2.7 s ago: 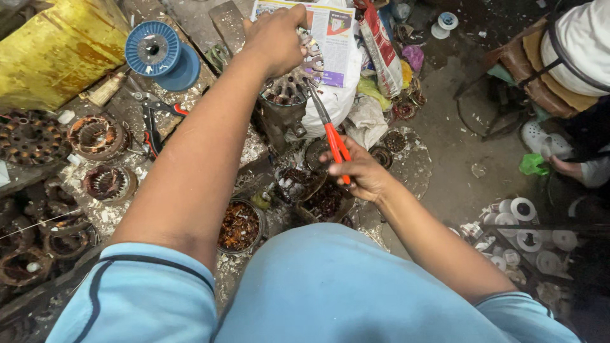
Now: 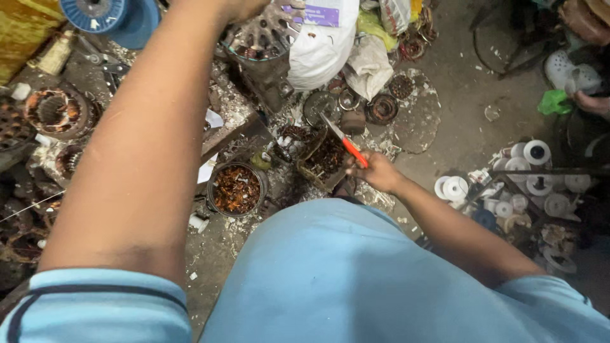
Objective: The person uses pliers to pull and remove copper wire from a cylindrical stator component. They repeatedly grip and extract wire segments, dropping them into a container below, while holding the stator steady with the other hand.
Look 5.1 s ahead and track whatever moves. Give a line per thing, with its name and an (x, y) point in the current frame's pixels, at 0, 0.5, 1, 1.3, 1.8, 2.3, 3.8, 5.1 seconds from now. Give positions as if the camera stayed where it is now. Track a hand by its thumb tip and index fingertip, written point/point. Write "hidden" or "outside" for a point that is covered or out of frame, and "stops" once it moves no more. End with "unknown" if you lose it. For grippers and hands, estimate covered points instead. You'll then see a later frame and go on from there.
orange-handled long-nose pliers: (345, 142) (302, 107) (299, 100) (295, 101) (295, 89) (295, 90) (302, 86) (294, 92)
right hand: (349, 169)/(351, 169) (321, 127)/(306, 145) (317, 126)/(303, 143) (301, 126)/(295, 128) (308, 138)/(303, 128) (311, 138)/(302, 127) (312, 125)/(306, 114) (336, 135)/(300, 110)

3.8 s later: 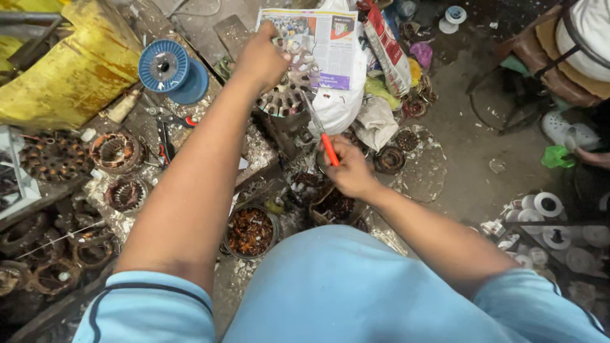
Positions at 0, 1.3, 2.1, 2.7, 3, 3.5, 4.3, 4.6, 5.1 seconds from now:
orange-handled long-nose pliers: (323, 134) (318, 137) (337, 129) (334, 127) (330, 134) (323, 134) (382, 218) (337, 167) (334, 153)
left hand: (286, 55)/(272, 33) (288, 54)/(274, 33) (299, 58)/(272, 51) (298, 54)/(268, 50) (297, 56)/(267, 49) (298, 52)/(269, 48) (303, 58)/(281, 43) (305, 58)/(293, 41) (301, 57)/(291, 33)
right hand: (330, 165)/(326, 156) (351, 172)/(322, 151) (349, 156)/(351, 136) (345, 150)/(345, 127) (352, 164)/(321, 148) (334, 156)/(337, 132) (387, 230)/(384, 227) (354, 205)/(334, 184) (344, 190)/(325, 168)

